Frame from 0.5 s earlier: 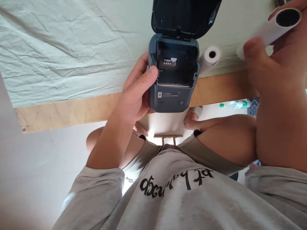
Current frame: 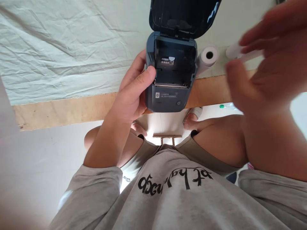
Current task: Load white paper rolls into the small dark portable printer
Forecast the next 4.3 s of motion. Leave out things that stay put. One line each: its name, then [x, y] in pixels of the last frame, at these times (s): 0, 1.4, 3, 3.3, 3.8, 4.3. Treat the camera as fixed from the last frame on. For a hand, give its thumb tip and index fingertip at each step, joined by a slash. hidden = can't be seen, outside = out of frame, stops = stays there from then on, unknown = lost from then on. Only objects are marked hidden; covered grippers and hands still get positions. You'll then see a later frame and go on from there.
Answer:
small dark portable printer: [171, 72] [166, 79] [173, 76] [170, 76] [172, 70] [168, 71]
white paper roll with narrow core: [206, 60] [180, 57] [172, 101] [169, 104] [170, 100] [164, 99]
left hand: [156, 54]/[166, 56] [153, 57]/[164, 54] [163, 104]/[162, 59] [167, 94]/[164, 67] [149, 56]/[167, 54] [139, 60]/[151, 73]

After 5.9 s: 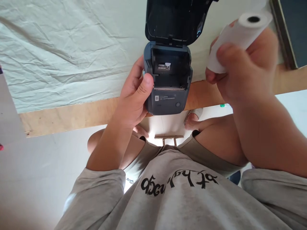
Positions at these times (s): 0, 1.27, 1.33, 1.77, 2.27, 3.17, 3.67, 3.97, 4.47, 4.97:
small dark portable printer: [168, 75] [169, 76] [169, 76] [170, 75] [169, 77] [169, 77] [169, 77] [168, 83] [164, 79] [170, 79]
white paper roll with narrow core: [237, 38] [204, 56] stops
white paper roll with wide black core: [243, 38] [243, 38] [243, 38] [242, 37] [232, 47] [249, 45] [221, 57] [202, 66] [166, 82] [172, 88]
left hand: [147, 66]/[161, 59] [156, 73]/[165, 55] [157, 74]/[164, 55] [155, 75]/[161, 54] [154, 74]/[162, 54] [158, 74]/[162, 57] [159, 75]/[164, 57] [154, 68]/[163, 62] [155, 47]/[147, 27] [167, 101]/[162, 63]
right hand: [215, 54]/[221, 44] [243, 57]/[250, 29] [245, 56]/[254, 26] [227, 54]/[250, 15] [226, 63]/[229, 35] [234, 62]/[232, 36] unknown

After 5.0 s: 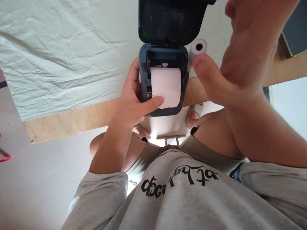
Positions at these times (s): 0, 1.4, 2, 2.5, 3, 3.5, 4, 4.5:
white paper roll with wide black core: [166, 85] [165, 104] [163, 98] [165, 100] [164, 79] [166, 89] [264, 35] [237, 37]
left hand: [163, 99]/[155, 62] [156, 79]/[161, 63] [119, 59]/[156, 69] [118, 56]/[151, 67] [128, 59]/[154, 66] [131, 70]/[157, 70] [137, 69]/[156, 68] [128, 64]/[160, 64]
right hand: [196, 62]/outside [165, 98]/[164, 49] [171, 96]/[171, 50] [174, 92]/[176, 45] unknown

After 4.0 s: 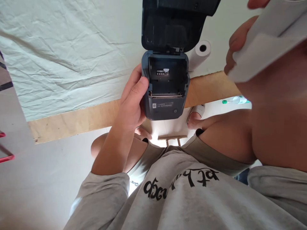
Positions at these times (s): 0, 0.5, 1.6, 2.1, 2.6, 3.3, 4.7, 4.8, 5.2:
white paper roll with narrow core: [200, 54] [200, 54] [231, 38] [179, 63] [165, 85] [168, 87] [171, 106] stops
white paper roll with wide black core: [271, 35] [241, 37] hidden [241, 35] stops
left hand: [141, 70]/[159, 69] [132, 65]/[164, 64] [142, 68]/[161, 65] [141, 65]/[163, 67] [134, 75]/[158, 67] [164, 96]/[151, 54] [139, 70]/[158, 54] [130, 69]/[157, 57] [137, 66]/[161, 61]

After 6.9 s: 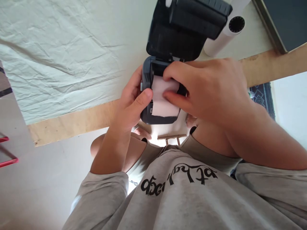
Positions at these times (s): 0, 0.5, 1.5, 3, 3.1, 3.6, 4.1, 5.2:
small dark portable printer: [162, 86] [157, 83] [155, 82] [158, 80] [157, 80] [158, 80] [156, 82] [158, 83]
white paper roll with narrow core: [165, 93] [220, 50] [187, 52] stops
white paper roll with wide black core: [224, 36] [224, 36] [224, 36] [220, 44] [218, 43] [250, 26] [166, 63] [158, 91]
left hand: [155, 88]/[163, 71] [134, 74]/[140, 50] [139, 74]/[142, 51] [142, 69]/[145, 45] [142, 69]/[145, 44] [142, 67]/[144, 42] [138, 69]/[144, 46] [157, 110]/[141, 52]
right hand: [166, 88]/[170, 83] [216, 52]/[196, 50] unknown

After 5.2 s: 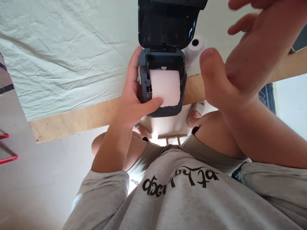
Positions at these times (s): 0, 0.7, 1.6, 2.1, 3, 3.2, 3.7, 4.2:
white paper roll with wide black core: [166, 86] [169, 101] [163, 106] [163, 103] [158, 107] [159, 108] [165, 105] [171, 77]
left hand: [161, 107]/[147, 48] [155, 105]/[145, 53] [159, 86]/[156, 67] [117, 64]/[153, 65] [140, 71]/[149, 68] [144, 71]/[152, 73] [140, 81]/[156, 59] [156, 88]/[154, 57]
right hand: [201, 54]/outside [178, 80]/[177, 55] [165, 87]/[163, 60] [167, 84]/[163, 57] [168, 103]/[165, 55] [165, 111]/[164, 55] [170, 101]/[168, 48] unknown

